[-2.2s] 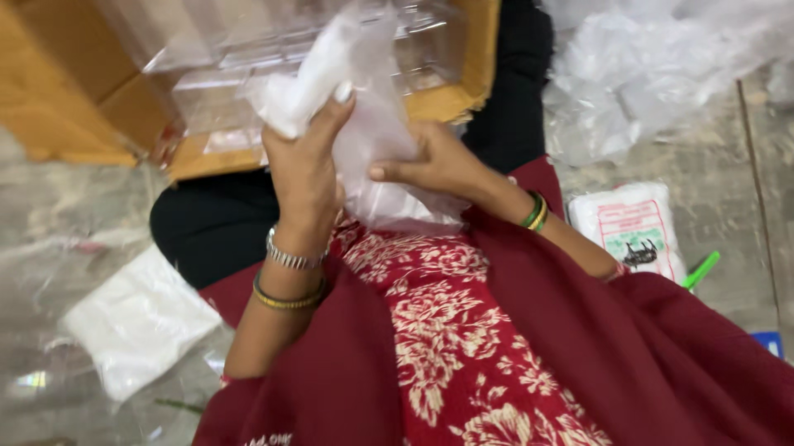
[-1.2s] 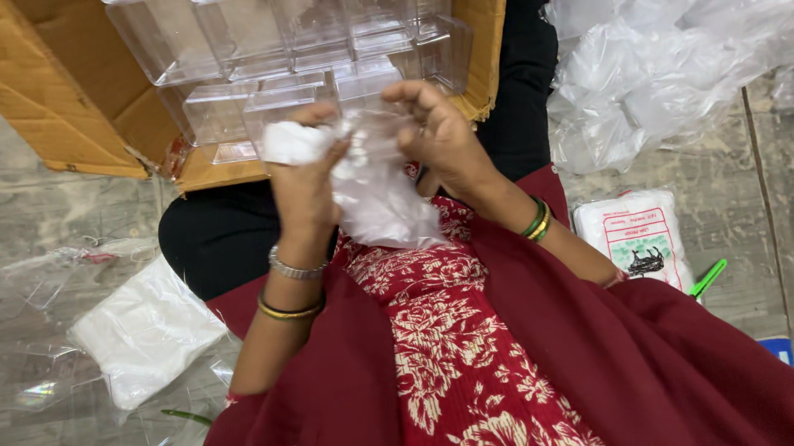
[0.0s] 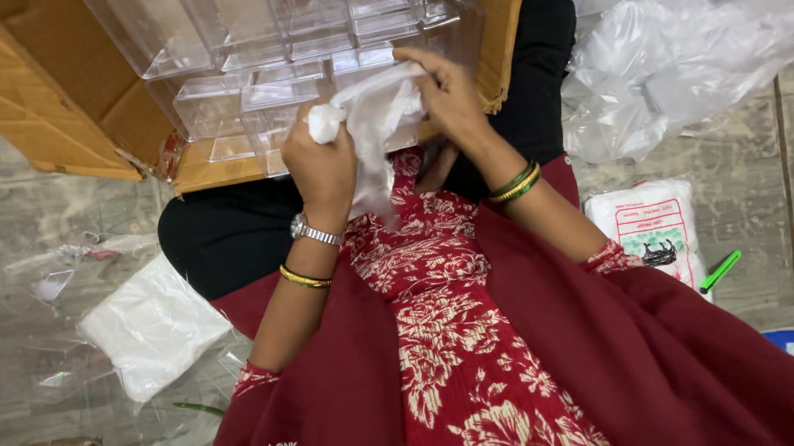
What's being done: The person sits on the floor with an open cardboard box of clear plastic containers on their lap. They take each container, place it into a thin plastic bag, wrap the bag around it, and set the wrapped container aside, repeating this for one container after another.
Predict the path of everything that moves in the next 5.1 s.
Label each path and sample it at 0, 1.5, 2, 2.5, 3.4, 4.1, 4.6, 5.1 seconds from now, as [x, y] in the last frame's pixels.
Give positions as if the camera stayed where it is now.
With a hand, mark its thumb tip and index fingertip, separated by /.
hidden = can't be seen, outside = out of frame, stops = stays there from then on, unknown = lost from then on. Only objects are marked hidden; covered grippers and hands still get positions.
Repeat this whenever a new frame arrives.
bunch of thin white plastic bags: [360, 167] [366, 181] [381, 178] [364, 207] [333, 188] [381, 199] [380, 176] [374, 170]
clear plastic container: [280, 114] [280, 114] [280, 114] [280, 114] [280, 114] [479, 210] [730, 36] hidden
thin translucent plastic bag: hidden hidden [390, 148] [368, 166] [333, 130] [475, 202] [723, 31] hidden
left hand: [338, 122]/[331, 108] [357, 136]/[352, 109] [372, 131]/[351, 105] [324, 162]/[318, 157] [269, 102]/[275, 104] [390, 140]/[391, 137] [376, 121]/[368, 81] [373, 131]/[345, 116]
right hand: [414, 76]/[398, 54] [678, 18]/[714, 33] [416, 137]/[407, 118] [392, 138]/[390, 140] [359, 80]/[351, 77] [444, 179]/[419, 161] [748, 14]/outside [518, 48]/[526, 29]

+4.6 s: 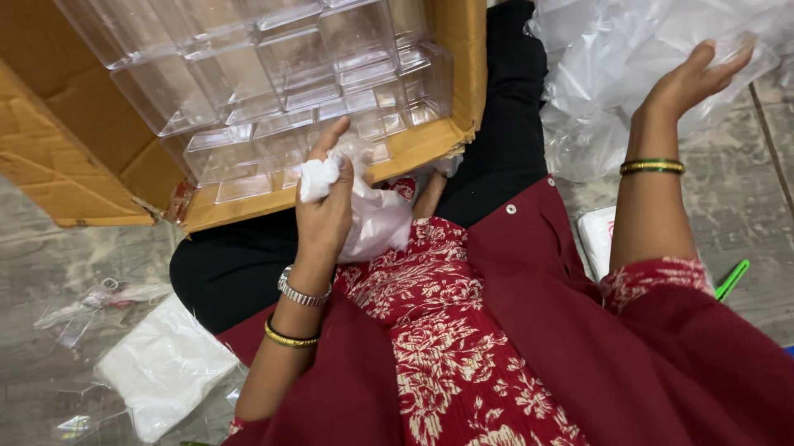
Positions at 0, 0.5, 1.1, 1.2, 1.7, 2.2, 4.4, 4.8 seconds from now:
bunch of thin white plastic bags: [362, 211] [353, 205] [361, 223] [371, 229] [382, 243] [405, 232] [375, 206] [363, 231]
thin translucent plastic bag: hidden hidden [381, 189] [395, 196] [406, 203] [424, 161] hidden hidden
left hand: [353, 158]/[343, 122] [349, 168]/[321, 155] [353, 191]/[338, 180] [361, 187]/[347, 185] [356, 182]/[355, 184] [358, 179]/[360, 185] [362, 156]/[336, 137] [323, 176]/[305, 164]
right hand: [716, 29]/[773, 14] [487, 80]/[492, 62] [394, 177]/[393, 163] [412, 161]/[418, 152] [434, 153]/[427, 154] [491, 82]/[485, 90] outside [365, 174]/[370, 164]

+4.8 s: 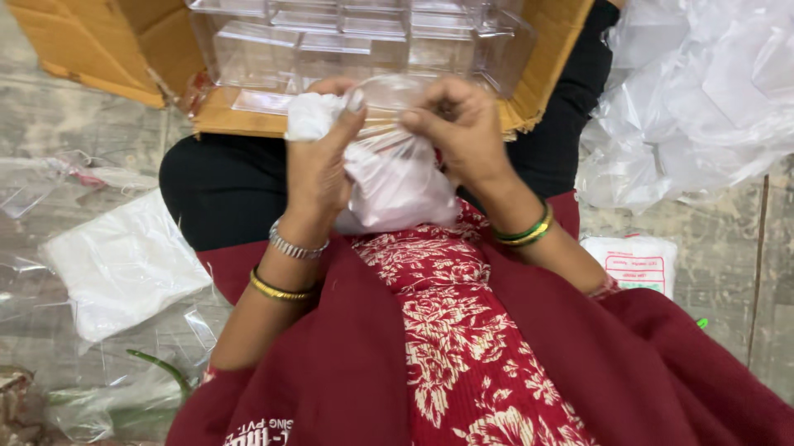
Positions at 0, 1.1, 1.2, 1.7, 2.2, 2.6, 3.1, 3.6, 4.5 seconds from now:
bunch of thin white plastic bags: [385, 180] [348, 168] [358, 173] [363, 191] [382, 206] [305, 174] [336, 173] [400, 163] [397, 182]
clear plastic container: [335, 59] [335, 59] [335, 59] [391, 126] [490, 206] [675, 126] hidden hidden hidden
clear plastic container: [254, 56] [254, 56] [254, 56] [254, 56] [254, 56] [250, 59] [308, 52] [401, 52] [401, 52]
thin translucent plastic bag: [387, 126] [352, 105] [351, 105] [396, 141] [488, 210] [674, 124] hidden hidden hidden
left hand: [364, 109]/[348, 90] [300, 78]/[294, 81] [297, 71]/[288, 68] [352, 103]/[350, 104] [417, 136]/[418, 126] [273, 89]/[183, 56] [353, 88]/[290, 62] [387, 82]/[389, 64] [381, 114]/[374, 102]
right hand: [405, 123]/[412, 115] [386, 57]/[387, 36] [368, 65]/[359, 40] [430, 91]/[425, 37] [494, 169]/[472, 149] [699, 130]/[731, 150] [687, 83]/[771, 84] [418, 119]/[426, 102] [449, 102]/[448, 93]

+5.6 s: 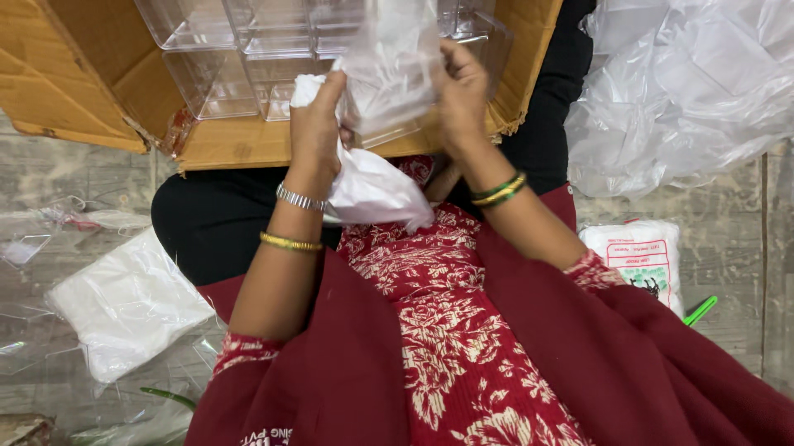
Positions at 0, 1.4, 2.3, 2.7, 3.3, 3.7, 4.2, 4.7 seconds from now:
bunch of thin white plastic bags: [366, 183] [379, 220] [382, 176] [362, 178] [380, 199] [342, 204] [323, 211] [324, 135]
clear plastic container: [387, 99] [463, 195] [625, 126] hidden hidden hidden hidden hidden
thin translucent plastic bag: [391, 68] [423, 199] [604, 130] hidden hidden hidden hidden hidden
thin translucent plastic bag: hidden hidden hidden hidden hidden [338, 141] [330, 124] outside
left hand: [340, 77]/[346, 84] [410, 122]/[404, 136] [377, 103]/[385, 97] [362, 137]/[354, 125] [365, 127]/[350, 111] [300, 144]/[286, 138] [268, 146]/[278, 144] outside
right hand: [425, 67]/[420, 41] [543, 147]/[522, 140] [580, 134]/[640, 140] [608, 71]/[682, 62] [372, 149]/[374, 130] [359, 105]/[364, 97] [369, 55]/[366, 68] outside

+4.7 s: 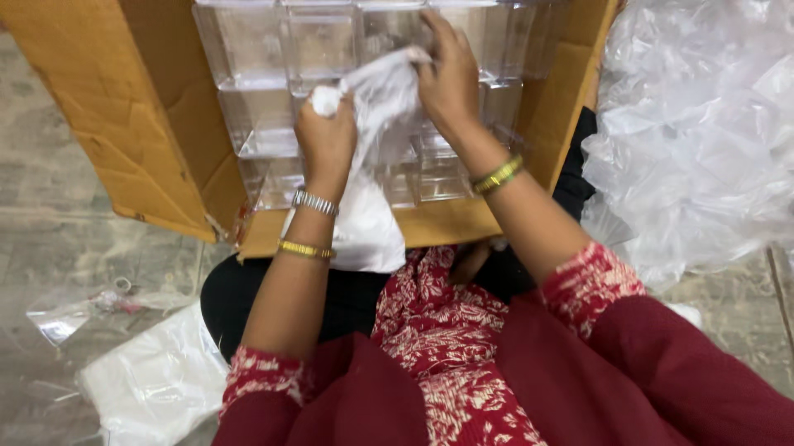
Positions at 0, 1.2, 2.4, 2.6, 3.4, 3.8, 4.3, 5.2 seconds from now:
bunch of thin white plastic bags: [363, 223] [400, 138] [423, 296] [413, 295] [412, 276] [425, 271] [444, 273] [424, 253]
clear plastic container: hidden outside [483, 308] [455, 334] [620, 243] hidden hidden hidden
thin translucent plastic bag: [385, 105] [432, 26] [479, 320] [453, 337] [621, 241] hidden hidden hidden
left hand: [348, 96]/[341, 105] outside [463, 230]/[453, 241] [463, 219]/[450, 228] [421, 205]/[422, 190] [434, 229]/[428, 206] [431, 199]/[423, 191] [374, 160]/[380, 164]
right hand: [418, 64]/[426, 25] outside [503, 257]/[475, 243] [497, 279]/[473, 265] [636, 234]/[676, 253] [668, 216]/[709, 224] [472, 220]/[469, 211] [462, 147]/[453, 163]

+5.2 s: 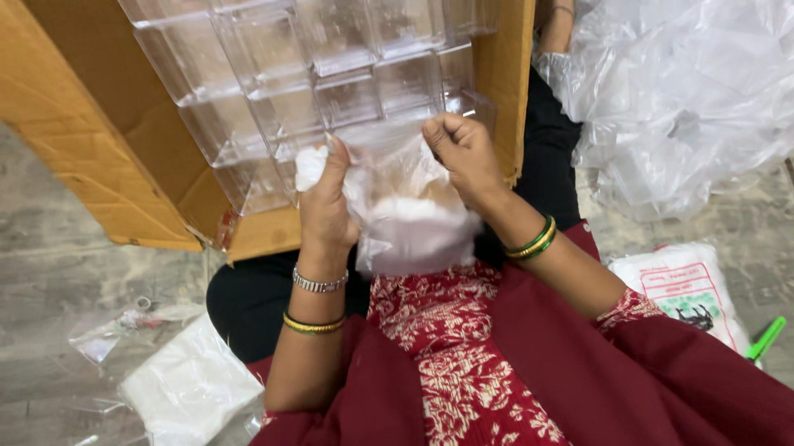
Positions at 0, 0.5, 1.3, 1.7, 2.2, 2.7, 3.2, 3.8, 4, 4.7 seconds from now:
bunch of thin white plastic bags: [403, 229] [338, 88] [358, 192] [388, 246] [395, 229] [408, 252] [426, 235] [385, 227] [380, 229] [353, 179]
clear plastic container: hidden outside [408, 145] [439, 220] [455, 290] hidden hidden hidden hidden hidden
thin translucent plastic bag: [397, 173] [342, 21] [403, 150] [431, 224] [452, 295] hidden hidden hidden hidden hidden
thin translucent plastic bag: hidden hidden hidden hidden hidden hidden hidden [376, 175] [386, 178] [352, 93]
left hand: [337, 147]/[345, 150] outside [342, 133]/[350, 122] [395, 199]/[401, 182] [429, 209]/[429, 202] [397, 189]/[403, 176] [410, 173]/[394, 160] [332, 160]/[326, 156] [317, 147]/[335, 156] [280, 75]/[289, 79]
right hand: [423, 117]/[419, 135] outside [443, 100]/[425, 72] [445, 190]/[420, 185] [474, 229]/[460, 226] [672, 83]/[675, 84] [421, 189]/[421, 176] [404, 141]/[401, 148] [405, 98]/[398, 126] outside/[405, 9]

